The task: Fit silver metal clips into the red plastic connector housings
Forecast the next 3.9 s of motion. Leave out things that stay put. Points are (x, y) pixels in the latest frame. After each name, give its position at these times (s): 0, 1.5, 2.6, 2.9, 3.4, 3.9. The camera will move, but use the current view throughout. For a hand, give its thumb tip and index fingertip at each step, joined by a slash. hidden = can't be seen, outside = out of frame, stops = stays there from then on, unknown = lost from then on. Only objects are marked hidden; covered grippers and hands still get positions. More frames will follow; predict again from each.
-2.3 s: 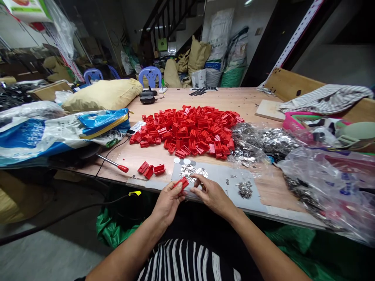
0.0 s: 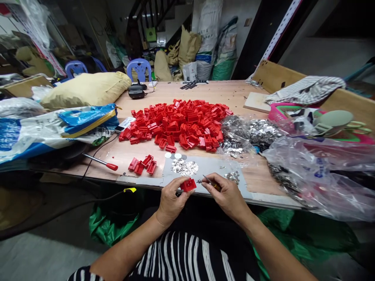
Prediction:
red plastic connector housing: (188, 185) (192, 195) (178, 185) (169, 180) (171, 181) (181, 183)
thin metal pick tool: (210, 182) (205, 187) (200, 175) (199, 175) (197, 175) (194, 175)
flat silver metal clip: hidden hidden hidden hidden (182, 169) (185, 177)
left hand: (192, 190)/(190, 178) (198, 197)/(199, 187) (182, 188)/(179, 180) (174, 183)/(170, 175) (174, 184)/(171, 176) (186, 187)/(182, 178)
right hand: (204, 182)/(204, 183) (197, 189)/(202, 191) (193, 178)/(192, 178) (185, 174)/(182, 173) (184, 174)/(182, 174) (186, 175)/(187, 178)

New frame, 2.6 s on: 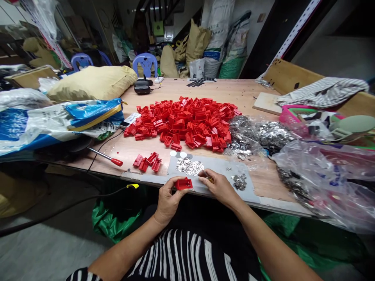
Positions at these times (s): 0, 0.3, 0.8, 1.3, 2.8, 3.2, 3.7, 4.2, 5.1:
red plastic connector housing: (183, 184) (175, 179) (176, 180) (187, 183) (190, 183) (187, 181) stops
thin metal pick tool: (206, 176) (205, 176) (203, 176) (201, 176) (208, 179) (202, 186) (197, 188) stops
flat silver metal clip: hidden hidden (187, 168) (191, 177) (192, 182) hidden hidden hidden hidden
left hand: (188, 189)/(185, 179) (179, 182)/(175, 174) (179, 184)/(177, 175) (191, 187)/(188, 178) (194, 187)/(193, 178) (189, 185)/(193, 172) (190, 186)/(195, 175) stops
right hand: (199, 178)/(198, 178) (191, 174)/(187, 173) (190, 174)/(187, 174) (192, 176)/(193, 178) (201, 180)/(200, 181) (200, 186)/(197, 185) (200, 187)/(195, 188) (197, 185)/(194, 187) (199, 187)/(197, 190)

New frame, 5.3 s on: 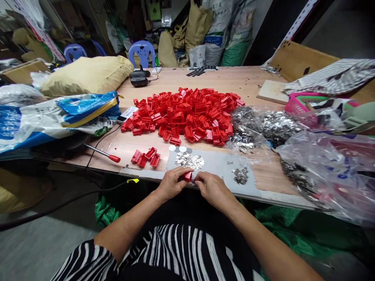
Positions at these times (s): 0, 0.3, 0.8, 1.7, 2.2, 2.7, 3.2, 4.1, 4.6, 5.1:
red plastic connector housing: (187, 176) (187, 177) (187, 175) (196, 184) (167, 165) (158, 164) stops
red plastic connector housing: hidden hidden hidden hidden hidden hidden (176, 141) (189, 183) (196, 186) (198, 186)
thin metal pick tool: (195, 180) (196, 181) (203, 179) (205, 184) (200, 172) hidden hidden (210, 179) (220, 178) (231, 177)
small silver metal clip: hidden hidden hidden hidden hidden hidden hidden hidden (232, 164) (215, 176)
left hand: (189, 181)/(195, 170) (190, 182)/(194, 171) (189, 174)/(186, 170) (192, 177)/(194, 179) (170, 168)/(172, 168) (162, 168)/(159, 162) (157, 172)/(154, 168) (192, 180)/(188, 172) (193, 181)/(195, 174) (201, 189)/(196, 176)
right hand: (198, 181)/(196, 184) (198, 181)/(193, 181) (204, 178)/(198, 173) (203, 179)/(197, 180) (201, 173)/(195, 173) (182, 150)/(179, 146) (179, 140)/(176, 141) (202, 180)/(203, 182) (236, 163)/(235, 163) (219, 175)/(219, 175)

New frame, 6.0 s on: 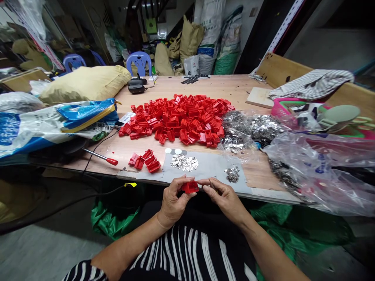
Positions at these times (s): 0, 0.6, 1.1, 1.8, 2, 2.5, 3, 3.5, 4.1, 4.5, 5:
red plastic connector housing: (190, 187) (193, 192) (194, 195) (173, 178) (174, 177) (179, 177) (183, 179) stops
thin metal pick tool: (210, 186) (207, 187) (206, 192) (204, 178) (204, 175) (203, 168) (207, 170) (207, 168) (208, 166) (207, 171) (205, 174)
left hand: (194, 193)/(192, 180) (198, 198)/(198, 184) (197, 201)/(195, 188) (178, 180)/(172, 173) (178, 180)/(173, 173) (182, 178)/(177, 171) (185, 179)/(180, 173) stops
right hand: (203, 185)/(198, 185) (197, 188)/(202, 187) (201, 195)/(198, 191) (192, 169)/(192, 170) (193, 168)/(193, 170) (197, 169)/(196, 169) (203, 169)/(199, 169) (199, 170)/(198, 172) (202, 167)/(202, 169) (204, 172)/(200, 172) (201, 173)/(199, 173)

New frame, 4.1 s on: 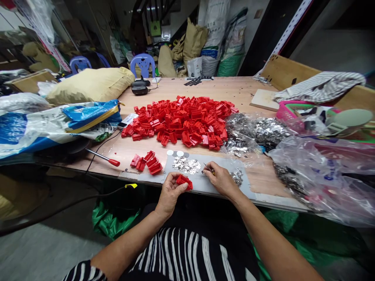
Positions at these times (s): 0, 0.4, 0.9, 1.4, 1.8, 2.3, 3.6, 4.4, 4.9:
thin metal pick tool: (210, 169) (210, 174) (208, 178) (205, 182) (206, 181) (203, 180) (189, 183) stops
flat silver metal clip: hidden hidden (200, 175) (195, 181) hidden hidden hidden hidden hidden
left hand: (187, 183)/(182, 177) (187, 183)/(182, 177) (188, 184)/(183, 176) (191, 188)/(189, 175) (192, 187)/(191, 173) (188, 184)/(186, 171) (185, 182)/(188, 172) (180, 177)/(182, 178) (179, 177)/(183, 178)
right hand: (204, 170)/(205, 172) (206, 175)/(202, 175) (203, 176)/(201, 176) (195, 182)/(197, 179) (195, 181)/(199, 181) (202, 183)/(196, 180) (192, 183)/(188, 184) (193, 188)/(185, 177) (192, 186)/(184, 178)

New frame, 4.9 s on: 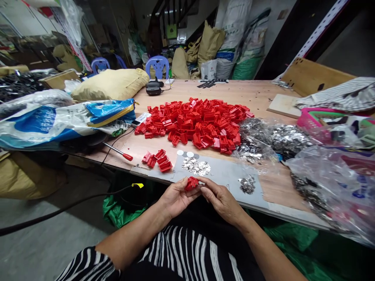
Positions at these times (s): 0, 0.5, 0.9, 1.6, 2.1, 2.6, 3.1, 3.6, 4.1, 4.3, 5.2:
red plastic connector housing: (192, 183) (192, 184) (147, 156) stops
red plastic connector housing: hidden hidden hidden hidden (196, 183) (197, 186) (197, 184) (195, 185) (193, 187) stops
thin metal pick tool: (202, 185) (201, 184) (215, 167) (214, 178) (213, 188) (217, 171) (220, 182) (218, 177) hidden hidden hidden
left hand: (189, 178)/(193, 179) (188, 177)/(192, 179) (156, 166)/(157, 166) (157, 167)/(157, 161) (198, 184)/(196, 174) (202, 192)/(196, 178) (202, 188)/(201, 174) (199, 187)/(197, 174) (196, 187)/(194, 175) (195, 187)/(193, 175) (194, 189)/(192, 178)
right hand: (202, 187)/(193, 178) (201, 180)/(193, 178) (212, 167)/(208, 167) (211, 148)/(209, 141) (206, 187)/(199, 181) (213, 173)/(214, 174) (212, 180)/(211, 184) (215, 176)/(212, 174) (259, 184)/(255, 175) (256, 185)/(253, 178) (244, 171)/(240, 164)

